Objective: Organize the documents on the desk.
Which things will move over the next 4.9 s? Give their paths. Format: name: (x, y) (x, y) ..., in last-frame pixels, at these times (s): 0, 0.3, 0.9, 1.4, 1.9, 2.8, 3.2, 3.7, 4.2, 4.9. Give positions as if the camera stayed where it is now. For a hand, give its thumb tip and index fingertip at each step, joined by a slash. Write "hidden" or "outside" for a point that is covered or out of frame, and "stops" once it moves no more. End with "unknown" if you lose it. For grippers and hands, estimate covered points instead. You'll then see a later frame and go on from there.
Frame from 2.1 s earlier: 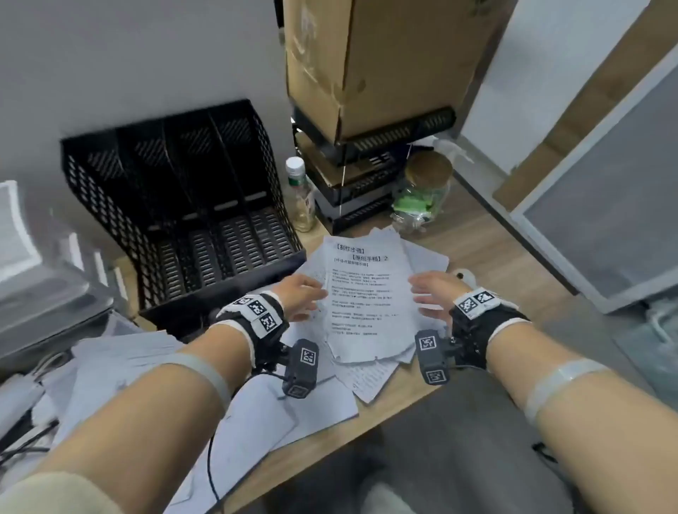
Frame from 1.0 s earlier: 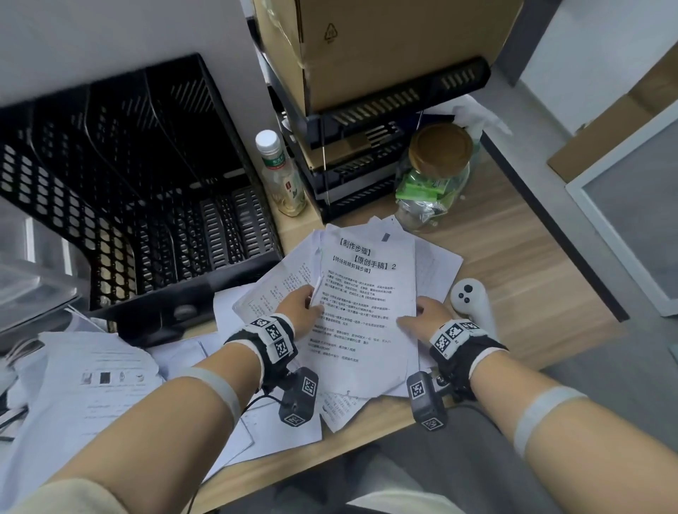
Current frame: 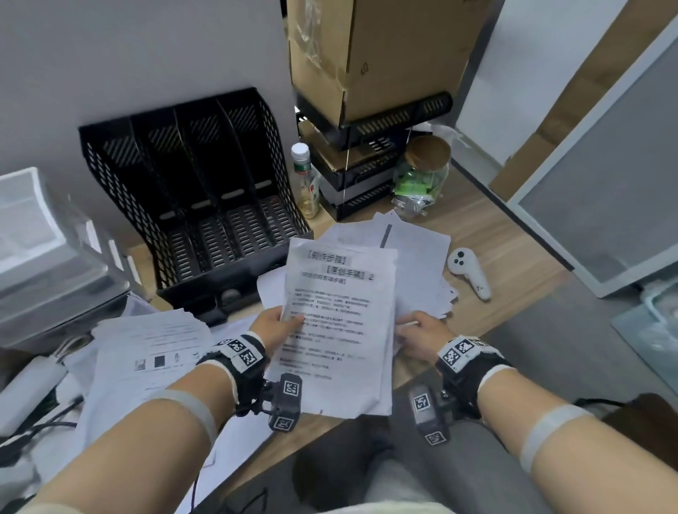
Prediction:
printed stack with bold Chinese heading: (337, 326) (286, 326) (274, 336) (280, 336) (276, 330) (202, 382) (170, 417) (203, 355) (231, 319) (196, 369)
sheet with dark stripe: (418, 260) (418, 260) (393, 262) (410, 258) (396, 278) (410, 346) stops
sheet with faint handwriting: hidden hidden hidden hidden hidden (290, 319) (281, 302) (330, 240) (386, 243) (399, 283)
left hand: (304, 317)/(306, 320) (255, 323)/(255, 322) (245, 345)/(242, 350) (248, 346)/(250, 347) (244, 338)/(244, 340) (159, 404)/(163, 404) (124, 446)/(128, 448) (164, 371)/(167, 376) (189, 333)/(194, 339) (160, 383)/(166, 387)
right hand: (397, 332)/(395, 326) (412, 339)/(408, 335) (430, 302)/(420, 303) (425, 284)/(426, 293) (421, 316)/(406, 317) (340, 365)/(316, 346) (302, 349)/(276, 323) (371, 190)/(370, 192) (460, 224)/(451, 226) (347, 387)/(319, 369)

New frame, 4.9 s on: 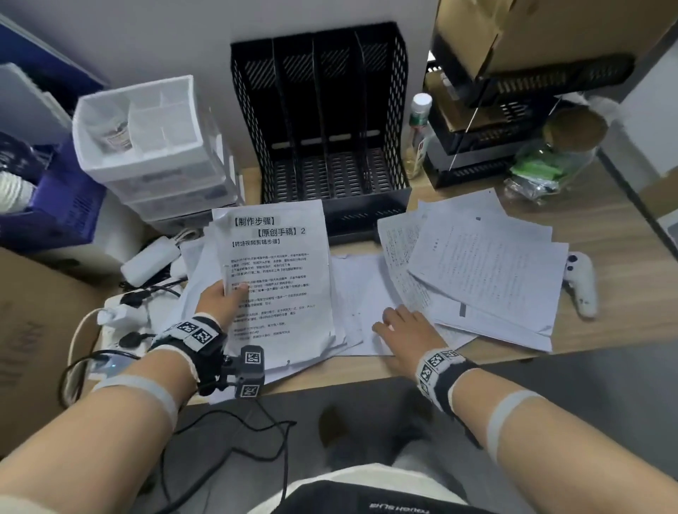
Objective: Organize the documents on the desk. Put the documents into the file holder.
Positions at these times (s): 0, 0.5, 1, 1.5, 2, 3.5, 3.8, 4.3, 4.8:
printed stack with bold Chinese heading: (275, 283) (251, 298) (255, 281) (307, 281) (295, 288) (374, 298) (313, 295) (239, 284) (254, 214)
white sheets with small centered title: (360, 297) (326, 303) (409, 217) (457, 263) (468, 224) (473, 257) stops
white sheets with one-line heading: hidden hidden hidden (397, 295) (376, 361) stops
printed sheet with small black pictures: (201, 270) (201, 270) (201, 270) (201, 270) (201, 270) (231, 290) (190, 282) (124, 274) hidden
left hand: (246, 284)/(249, 289) (222, 305)/(226, 303) (227, 290)/(230, 289) (268, 284)/(275, 283) (260, 293)/(265, 291) (196, 315)/(193, 305) (162, 282)/(174, 276) (135, 249)/(156, 237) (235, 256)/(205, 258)
right hand: (402, 347)/(379, 322) (404, 323)/(387, 313) (482, 217)/(465, 176) (440, 326)/(443, 317) (545, 237)/(525, 242) (430, 299)/(422, 298) (343, 242)/(333, 249) (228, 227)/(231, 229) (320, 202)/(305, 180)

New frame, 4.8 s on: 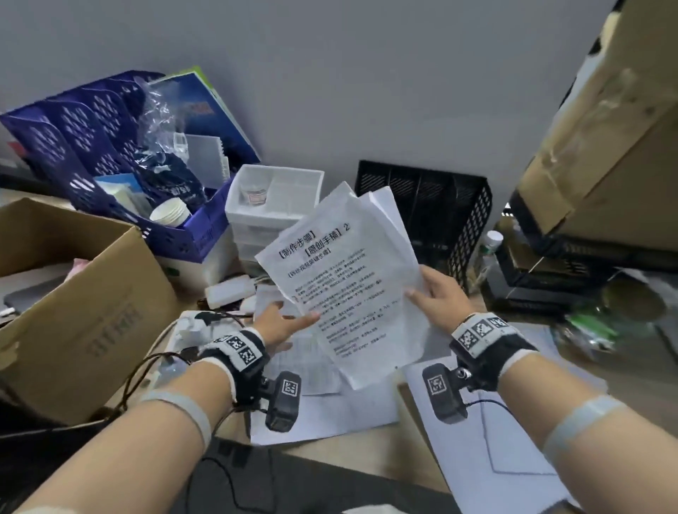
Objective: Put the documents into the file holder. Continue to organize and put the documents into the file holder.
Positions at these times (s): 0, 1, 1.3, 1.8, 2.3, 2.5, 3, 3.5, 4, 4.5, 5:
printed stack with bold Chinese heading: (347, 284) (377, 309) (380, 251) (377, 205) (401, 197) (396, 197) (369, 213) (368, 233) stops
four-column notes with yellow highlights: (302, 360) (302, 360) (302, 360) (302, 360) (302, 360) (302, 360) (302, 360) (302, 360) (289, 319) (326, 322) (339, 297)
left hand: (324, 312)/(288, 304) (346, 302)/(346, 310) (344, 260)/(357, 262) (346, 284)/(342, 232) (377, 276)/(368, 232) (369, 268)/(361, 228) (356, 256)/(362, 244) (298, 315)/(290, 315) (255, 359)/(246, 344) (288, 300)/(287, 300) (292, 305)/(296, 306)
right hand: (406, 293)/(400, 272) (408, 313)/(420, 316) (335, 253)/(375, 232) (396, 204)/(387, 178) (414, 186)/(410, 176) (409, 192)/(403, 174) (367, 228)/(367, 204) (350, 324)/(352, 327) (327, 339)/(319, 331) (385, 292)/(375, 295) (408, 322)/(400, 314)

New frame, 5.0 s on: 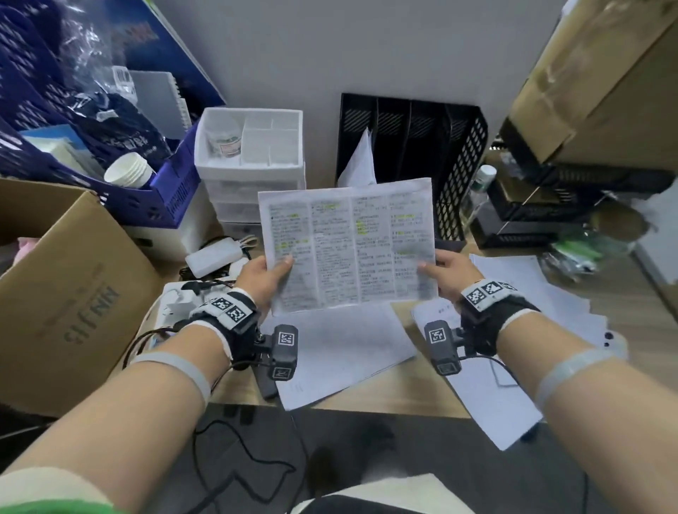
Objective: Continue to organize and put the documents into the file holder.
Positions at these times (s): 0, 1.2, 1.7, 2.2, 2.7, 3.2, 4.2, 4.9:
four-column notes with yellow highlights: (349, 246) (551, 333) (521, 343) (464, 331) (523, 367) (536, 336) (513, 328) (596, 341)
white sheets with one-line heading: (493, 397) (481, 356) (403, 323) (407, 361) stops
sheet of dense handwritten notes: hidden hidden hidden hidden (450, 293) (452, 273) (380, 287) (518, 238)
left hand: (291, 262)/(294, 263) (422, 311)/(427, 304) (355, 309)/(358, 301) (423, 308)/(419, 304) (447, 283)/(431, 270) (417, 261)/(426, 262) (337, 245)/(345, 255) (501, 187)/(506, 190)
right hand: (416, 265)/(408, 258) (623, 390)/(606, 379) (587, 390)/(571, 379) (529, 366)/(517, 355) (589, 421)/(576, 404) (581, 403)/(574, 388) (588, 363)/(584, 352) outside

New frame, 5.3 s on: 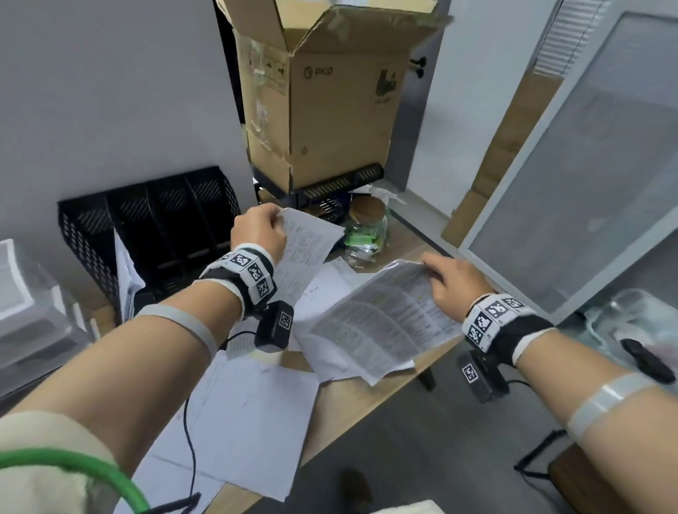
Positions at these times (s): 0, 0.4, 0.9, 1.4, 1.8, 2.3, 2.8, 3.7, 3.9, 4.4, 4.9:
four-column notes with yellow highlights: (387, 318) (361, 283) (349, 233) (298, 258) (276, 240) (278, 244) (264, 246) (266, 255) (266, 254) stops
sheet of dense handwritten notes: (302, 252) (356, 216) hidden hidden hidden hidden hidden hidden hidden hidden hidden
left hand: (278, 218)/(284, 214) (347, 217)/(348, 224) (289, 263)/(264, 257) (262, 276)/(257, 278) (245, 262)/(238, 270) (249, 263)/(243, 272) (235, 270)/(231, 278) (238, 274)/(236, 277) (240, 271)/(235, 276) stops
right hand: (433, 276)/(423, 274) (382, 232)/(387, 232) (391, 201)/(378, 194) (392, 314)/(400, 311) (393, 322)/(391, 314) (394, 329)/(383, 326) (369, 340)/(382, 339) (367, 351)/(341, 308) (378, 349)/(347, 308) (384, 348)/(375, 303) (382, 347)/(359, 314)

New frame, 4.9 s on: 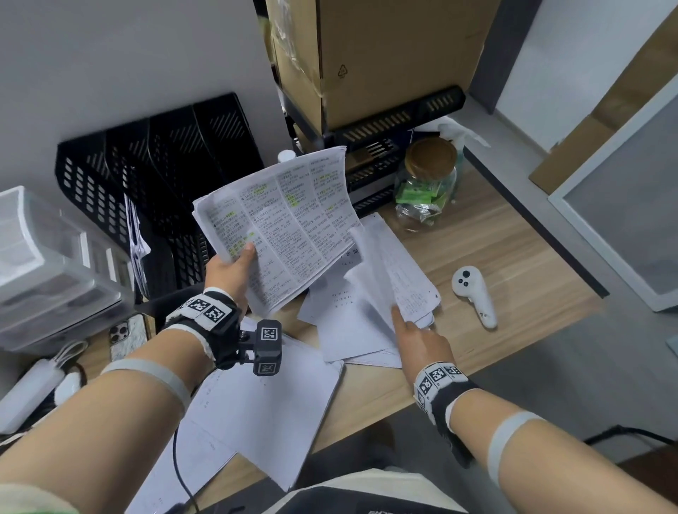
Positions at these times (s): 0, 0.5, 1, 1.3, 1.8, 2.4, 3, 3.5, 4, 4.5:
four-column notes with yellow highlights: (279, 226) (284, 232) (293, 233) (295, 234) (282, 246) (255, 326) (178, 498) (178, 498) (178, 498) hidden
white sheets with small centered title: (360, 297) (356, 300) (363, 296) (362, 293) (371, 289) (361, 372) stops
notes with pink and green highlights: hidden hidden hidden hidden (406, 256) (456, 267) (285, 288) (327, 329) (274, 353) (312, 327)
left hand: (254, 242)/(254, 241) (258, 250)/(257, 251) (260, 256)/(258, 256) (260, 259)/(261, 258) (260, 257)/(259, 255) (252, 311)/(257, 307) (208, 307)/(239, 310) (226, 288)/(240, 284) (247, 272)/(252, 279) (247, 345)/(231, 343)
right hand: (420, 347)/(398, 301) (383, 347)/(384, 295) (417, 307)/(426, 291) (422, 302)/(428, 300) (432, 256)/(427, 263) (509, 242)/(507, 235) (348, 257)/(341, 233) (421, 366)/(432, 328) (297, 293)/(292, 291) (365, 288)/(364, 285)

